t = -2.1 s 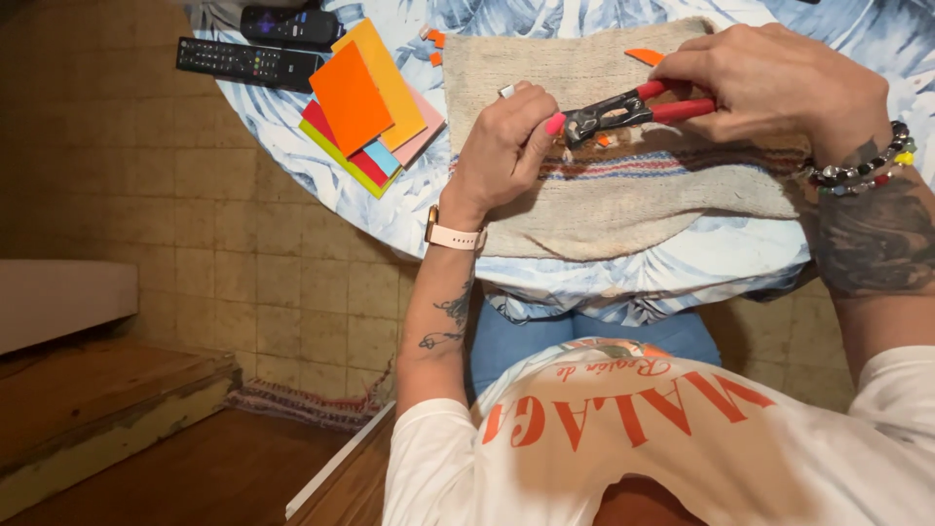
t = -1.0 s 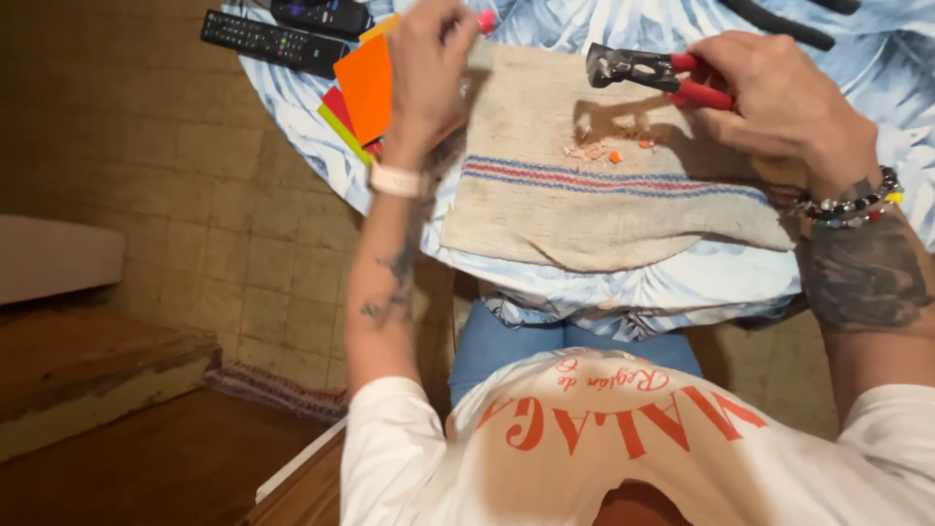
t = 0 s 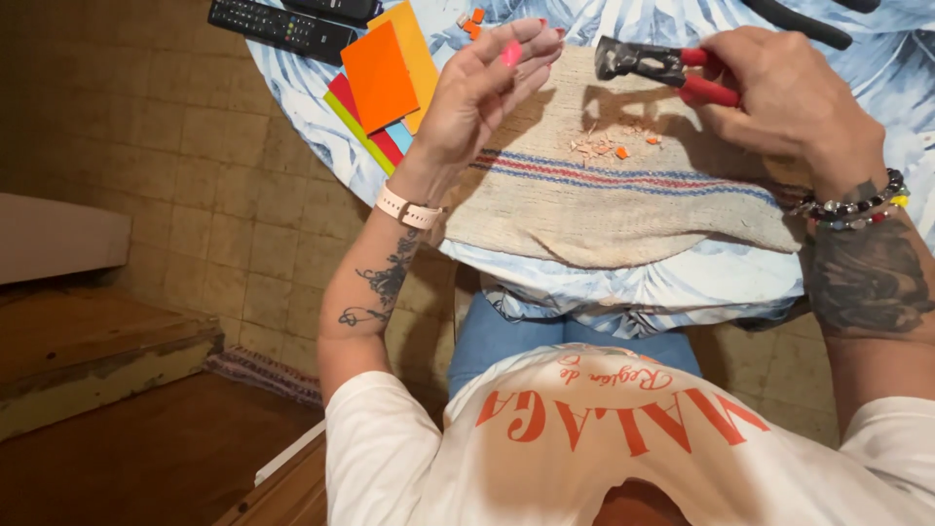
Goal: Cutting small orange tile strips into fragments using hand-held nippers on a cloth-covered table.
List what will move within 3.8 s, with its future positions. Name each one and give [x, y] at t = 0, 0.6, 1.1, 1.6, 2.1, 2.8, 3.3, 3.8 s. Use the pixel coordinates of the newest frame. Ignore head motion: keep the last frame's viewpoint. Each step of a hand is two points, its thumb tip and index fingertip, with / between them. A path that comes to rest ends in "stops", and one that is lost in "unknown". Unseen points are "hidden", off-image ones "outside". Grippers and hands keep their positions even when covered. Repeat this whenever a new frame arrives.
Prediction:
red-handled tile nippers: [666, 67] [685, 49] [679, 60] [671, 64] [667, 69] stops
left hand: [508, 48]/[541, 26] [574, 122]/[584, 73] [570, 191]/[565, 171] [560, 172]/[559, 169] [570, 182]/[561, 175] [575, 184]/[574, 169] [572, 183]/[565, 165] [575, 185]/[564, 171]
right hand: [696, 100]/[700, 60] [712, 92]/[705, 35] [712, 104]/[716, 65] [704, 108]/[709, 65] [704, 109]/[699, 55] [699, 108]/[712, 75] [703, 114]/[716, 89] [698, 113]/[717, 92]

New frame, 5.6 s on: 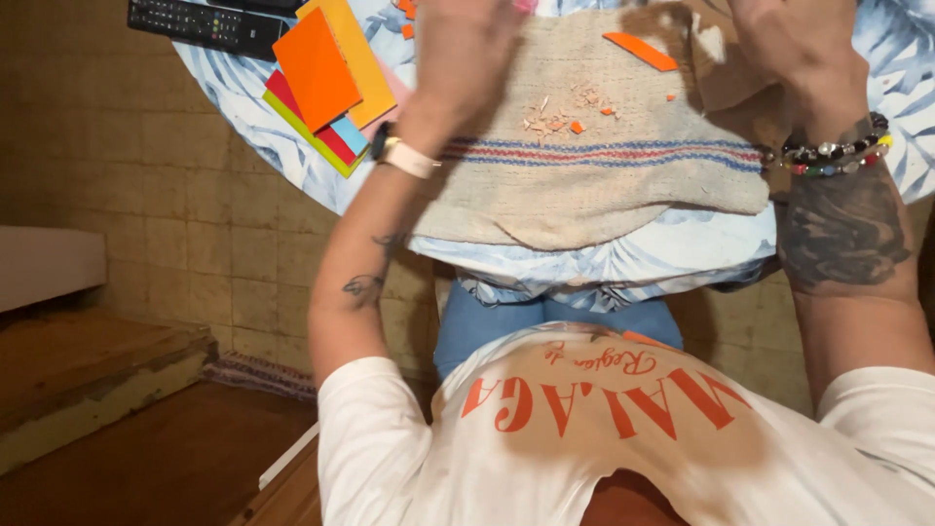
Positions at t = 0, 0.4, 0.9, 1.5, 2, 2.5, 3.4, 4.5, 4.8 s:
red-handled tile nippers: hidden outside outside [603, 6] [585, 51] [584, 62] [582, 73] [582, 73] [584, 61]
long tapered orange tile strip: [641, 51] [645, 65] [629, 40] [537, 106] [481, 111] stops
left hand: outside/[518, 7] [633, 54]/[653, 30] [603, 40]/[606, 44] [547, 109]/[554, 90] [492, 109]/[483, 98] stops
right hand: outside/[775, 6] outside [638, 37]/[657, 4] [565, 90]/[574, 75] [628, 74]/[609, 29] [630, 80]/[613, 45] [637, 87]/[605, 58] [628, 84]/[609, 59] [648, 73]/[623, 44]

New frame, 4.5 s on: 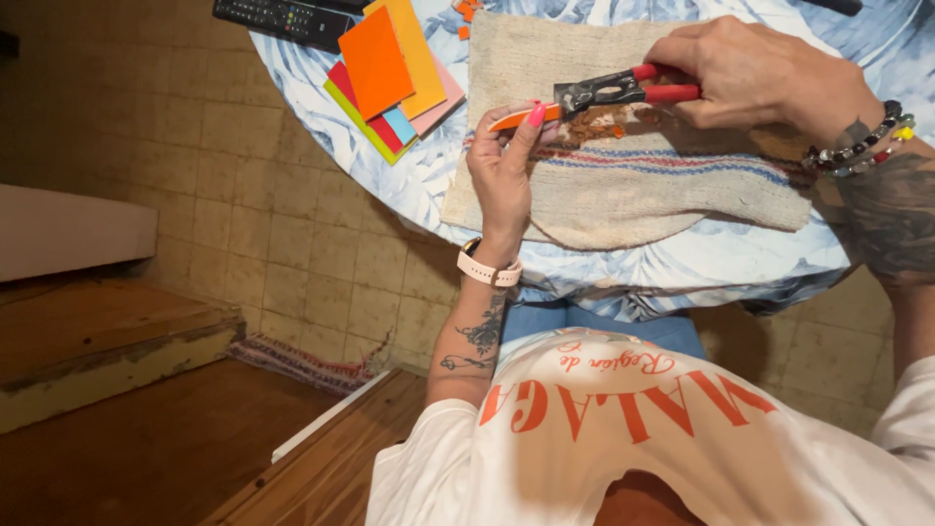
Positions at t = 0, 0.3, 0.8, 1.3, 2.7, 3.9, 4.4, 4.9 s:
red-handled tile nippers: [625, 88] [628, 77] [638, 66] [638, 58] [637, 47] stops
long tapered orange tile strip: [524, 117] [524, 115] [533, 87] [549, 30] [532, 45] [528, 51] stops
left hand: [535, 117]/[532, 107] [535, 116]/[532, 106] [548, 98]/[525, 85] [551, 53]/[554, 48] [547, 51]/[537, 35] [544, 54]/[534, 43] [542, 57]/[533, 43] [535, 57]/[528, 45]
right hand: [670, 101]/[653, 76] [690, 92]/[668, 63] [687, 83]/[668, 45] [675, 77]/[666, 49] [672, 71]/[660, 28] [673, 75]/[662, 36] [674, 76]/[658, 32] [680, 82]/[655, 30]

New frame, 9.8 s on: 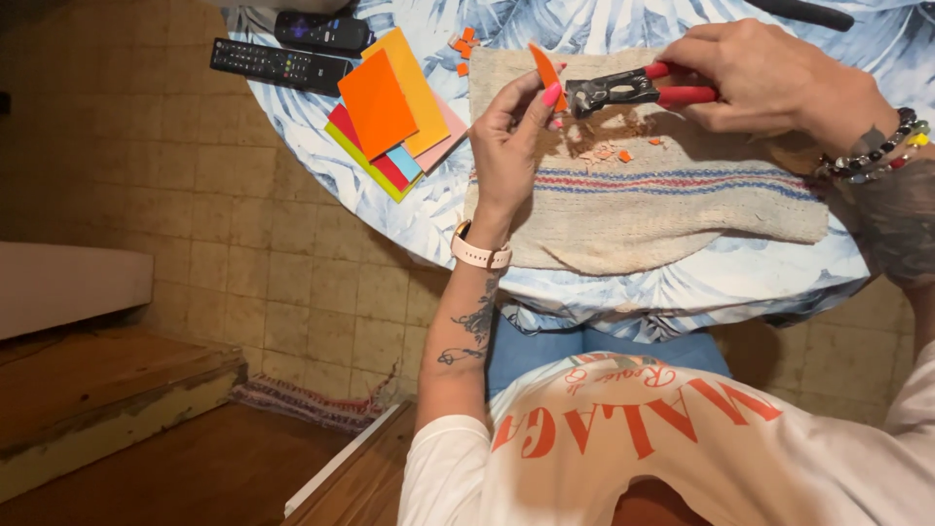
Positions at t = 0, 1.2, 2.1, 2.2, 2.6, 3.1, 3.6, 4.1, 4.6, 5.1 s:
red-handled tile nippers: [638, 88] [640, 96] [643, 92] [642, 92] [641, 92] [639, 93] [638, 91] [638, 94] [637, 95] [650, 59]
long tapered orange tile strip: [549, 77] [564, 84] [566, 80] stops
left hand: [554, 94]/[552, 67] [561, 102]/[559, 90] [567, 104]/[573, 129] [565, 102]/[567, 129] [561, 100]/[570, 124] [558, 101]/[564, 129] stops
right hand: [685, 106]/[661, 63] [689, 114]/[661, 77] [700, 107]/[668, 75] [699, 110]/[663, 72] [686, 111]/[656, 69] [688, 106]/[667, 82] [685, 110]/[655, 67] [692, 114]/[658, 74] [689, 109]/[670, 80] [686, 85]/[680, 53]

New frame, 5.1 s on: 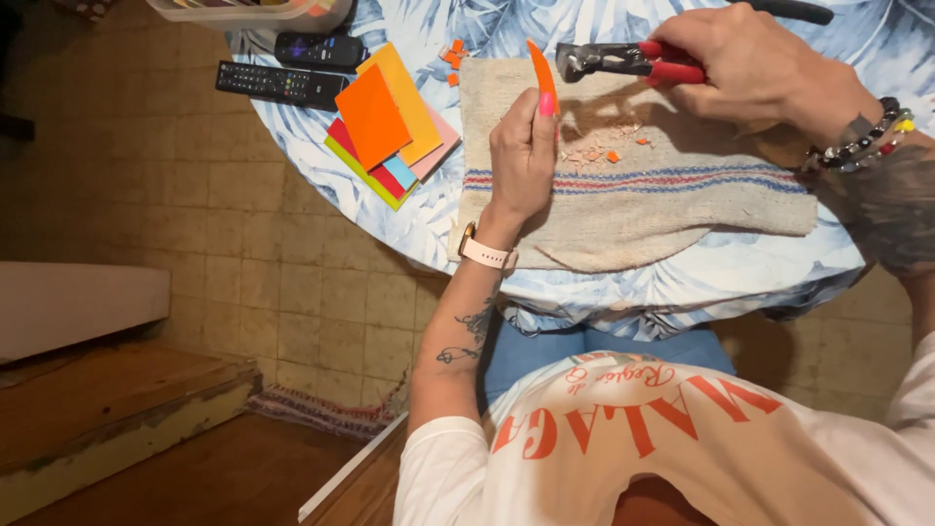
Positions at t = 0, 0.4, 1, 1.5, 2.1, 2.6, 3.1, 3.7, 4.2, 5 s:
red-handled tile nippers: [631, 60] [661, 23] [639, 47] [639, 51] [630, 79] [632, 85] stops
long tapered orange tile strip: [545, 79] [560, 89] [544, 124] [544, 109] [556, 114] [542, 116] stops
left hand: [544, 104]/[546, 135] [554, 110]/[549, 107] [542, 99]/[558, 79] [545, 100]/[553, 100] [549, 108]/[557, 115] [546, 107]/[553, 113] stops
right hand: [667, 84]/[660, 53] [696, 63]/[686, 16] [670, 77]/[672, 42] [684, 81]/[669, 42] [678, 102]/[659, 68] [694, 102]/[658, 64] stops

